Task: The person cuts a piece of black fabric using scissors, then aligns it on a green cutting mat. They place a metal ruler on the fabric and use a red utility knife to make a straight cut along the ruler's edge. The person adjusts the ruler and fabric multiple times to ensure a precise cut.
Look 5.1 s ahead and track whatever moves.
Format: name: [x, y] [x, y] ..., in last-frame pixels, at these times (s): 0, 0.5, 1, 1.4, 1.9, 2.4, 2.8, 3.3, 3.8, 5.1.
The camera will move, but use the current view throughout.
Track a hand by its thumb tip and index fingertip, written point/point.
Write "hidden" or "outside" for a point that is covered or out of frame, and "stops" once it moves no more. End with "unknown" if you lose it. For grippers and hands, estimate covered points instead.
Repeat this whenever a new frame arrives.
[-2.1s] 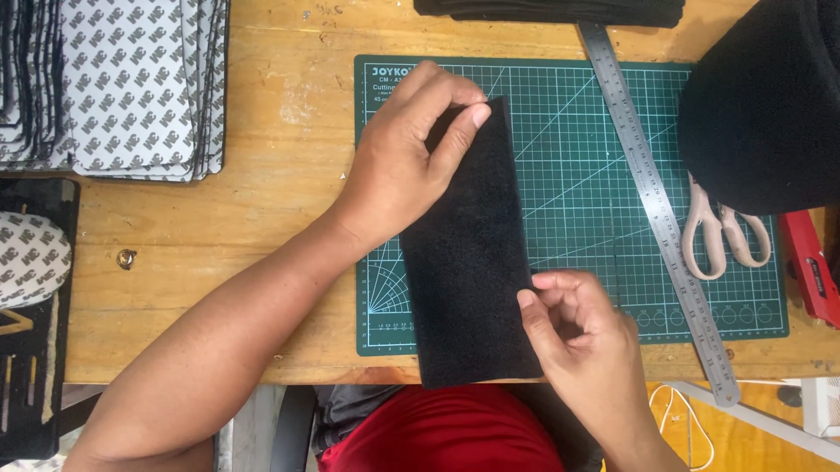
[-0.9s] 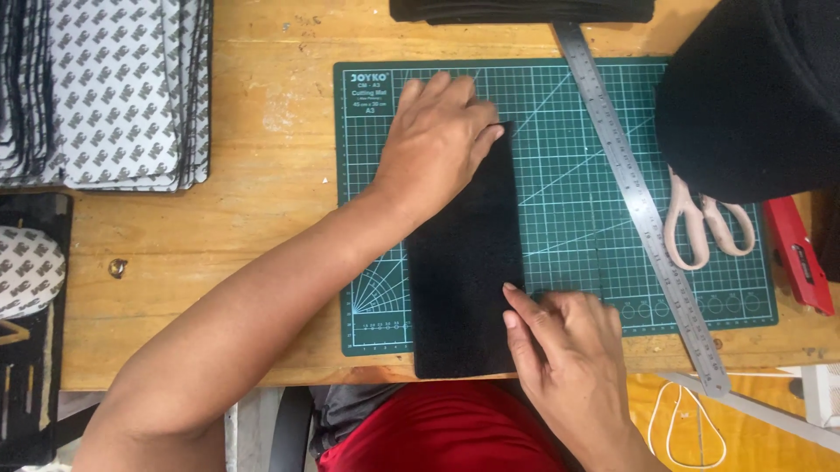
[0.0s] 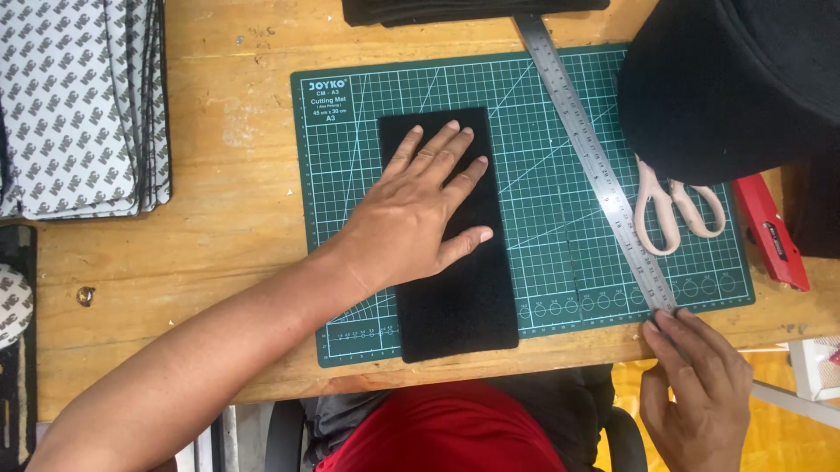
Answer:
black rectangular fabric piece: [448, 235] [448, 232] [465, 227] stops
long metal ruler: [609, 187] [600, 212] [565, 241] [523, 249] [507, 243] stops
left hand: [490, 236]/[484, 159] [497, 256]/[495, 164] [514, 247]/[505, 156] [491, 216]/[492, 173] [512, 229]/[502, 157] [515, 235]/[504, 160] [516, 237]/[507, 152] [518, 246]/[508, 151] [520, 274]/[506, 153] [519, 269]/[509, 147]
right hand: [676, 353]/[646, 329] [657, 374]/[658, 364] [569, 433]/[583, 421] [507, 457]/[513, 431] [492, 435]/[495, 423] [496, 400]/[508, 370] stops

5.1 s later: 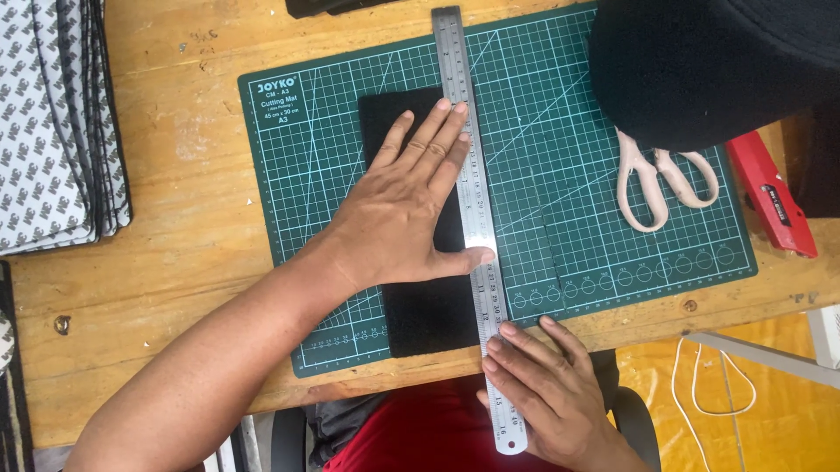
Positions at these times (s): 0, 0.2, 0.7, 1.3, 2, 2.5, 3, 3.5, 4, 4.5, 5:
black rectangular fabric piece: [429, 220] [429, 220] [429, 220] [433, 207] stops
long metal ruler: [478, 229] [477, 230] [477, 229] [498, 219] [483, 217] stops
left hand: [491, 261]/[469, 132] [489, 262]/[468, 134] [488, 263]/[474, 134] [496, 210]/[461, 100] [452, 185]/[448, 144] [471, 199]/[458, 130] [478, 199]/[467, 111] [478, 199]/[470, 111] [480, 199]/[471, 111] [489, 208]/[471, 111] [490, 211]/[471, 112]
right hand: [477, 392]/[481, 365] [478, 393]/[482, 366] [478, 392]/[482, 366] [530, 367]/[535, 352] [493, 371]/[491, 350] [493, 375]/[489, 351] [493, 374]/[491, 346] [490, 375]/[493, 342] [490, 374]/[493, 342] [491, 375]/[494, 343] [495, 381]/[499, 351]

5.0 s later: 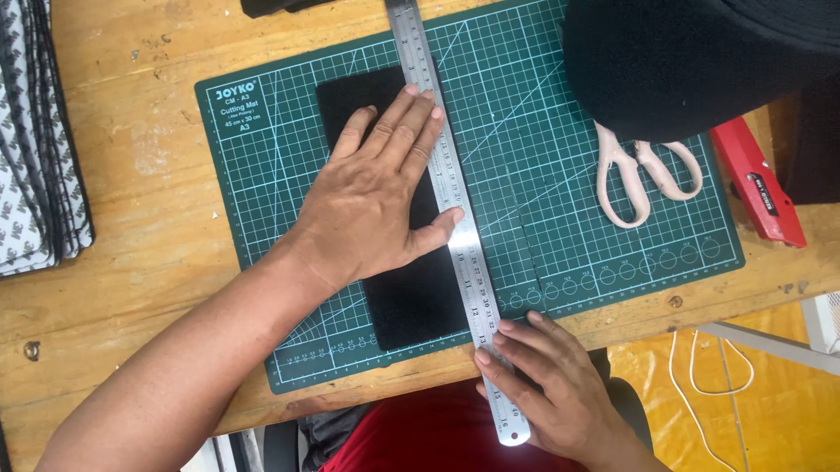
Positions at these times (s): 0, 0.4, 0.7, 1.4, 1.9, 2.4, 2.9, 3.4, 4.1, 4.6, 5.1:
red utility knife: [756, 182] [756, 182] [756, 182] [756, 182] [756, 182] [756, 182] [751, 182] [766, 191] [627, 283] [514, 178] [581, 200]
left hand: [462, 213]/[438, 110] [463, 213]/[443, 109] [464, 214]/[441, 132] [466, 222]/[440, 136] [475, 287]/[443, 127] [474, 293]/[446, 129] [472, 292]/[446, 129] [472, 293]/[445, 130] [475, 293]/[450, 127] stops
right hand: [478, 385]/[478, 357] [482, 379]/[480, 358] [484, 377]/[480, 357] [484, 377]/[480, 356] [484, 378]/[479, 357] [526, 402]/[485, 370] [742, 211]/[781, 166] [775, 221]/[794, 173] [628, 324]/[645, 250] [519, 218]/[527, 148] [581, 241]/[595, 179]

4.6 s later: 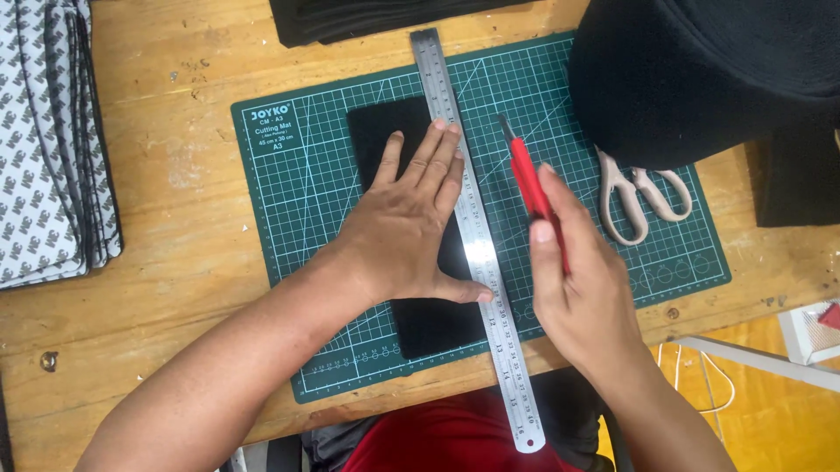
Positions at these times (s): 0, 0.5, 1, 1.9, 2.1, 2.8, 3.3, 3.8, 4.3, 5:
red utility knife: [537, 199] [595, 219] [593, 220] [582, 221] [557, 218] [497, 157] [488, 150] [487, 149] [480, 146] [489, 158]
right hand: [541, 235]/[545, 173] [594, 257]/[603, 202] [590, 259]/[601, 204] [578, 259]/[590, 205] [555, 250]/[560, 194] [498, 177]/[494, 123] [490, 166]/[484, 117] [473, 163]/[480, 112] [468, 168]/[479, 112] [484, 185]/[496, 122]

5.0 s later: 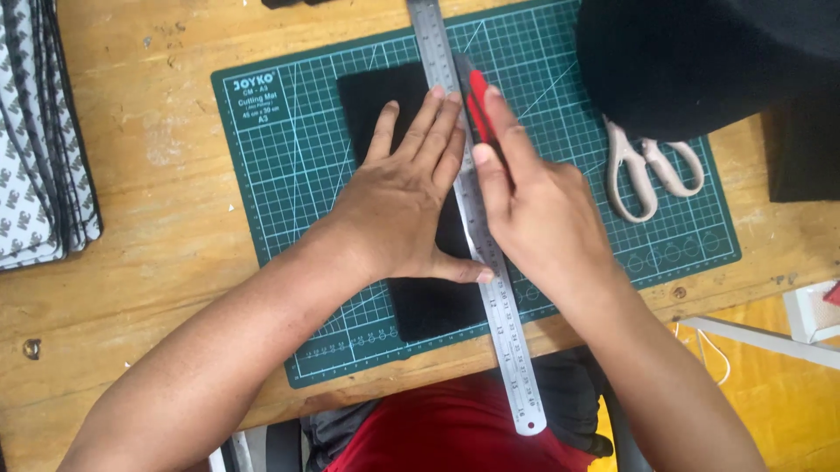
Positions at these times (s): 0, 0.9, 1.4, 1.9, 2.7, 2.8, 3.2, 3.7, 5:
red utility knife: [490, 128] [598, 215] [607, 212] stops
left hand: [491, 283]/[466, 121] [491, 223]/[461, 123] [494, 228]/[460, 126] [467, 195]/[452, 117] [453, 155]/[450, 104] stops
right hand: [484, 158]/[496, 89] [573, 267]/[561, 217] [513, 345]/[532, 277] [485, 358]/[481, 298] [483, 358]/[484, 297] [484, 360]/[485, 298] [508, 370]/[502, 330] [519, 376]/[509, 358] [512, 374]/[506, 349]

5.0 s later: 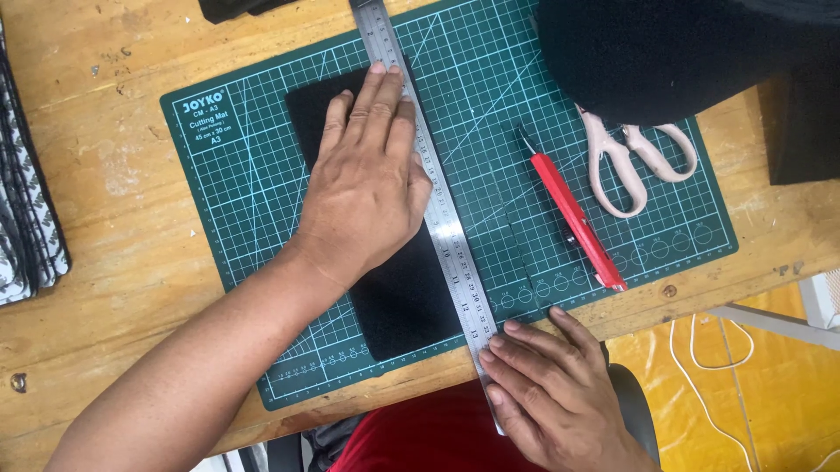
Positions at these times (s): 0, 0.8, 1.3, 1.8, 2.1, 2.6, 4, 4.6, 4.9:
long metal ruler: [442, 215] [441, 213] [444, 215] [476, 197] [485, 182] stops
left hand: [418, 163]/[412, 100] [414, 160]/[408, 99] [420, 159]/[408, 99] [424, 156]/[399, 89] [425, 158]/[413, 100] [423, 152]/[403, 96] [423, 146]/[399, 86] [422, 143]/[396, 87] [426, 144]/[401, 93]
right hand: [490, 387]/[482, 361] [470, 416]/[478, 363] [485, 409]/[485, 365] [547, 344]/[543, 320] [549, 326]/[553, 308] [460, 381]/[441, 339] [442, 389]/[443, 341] stops

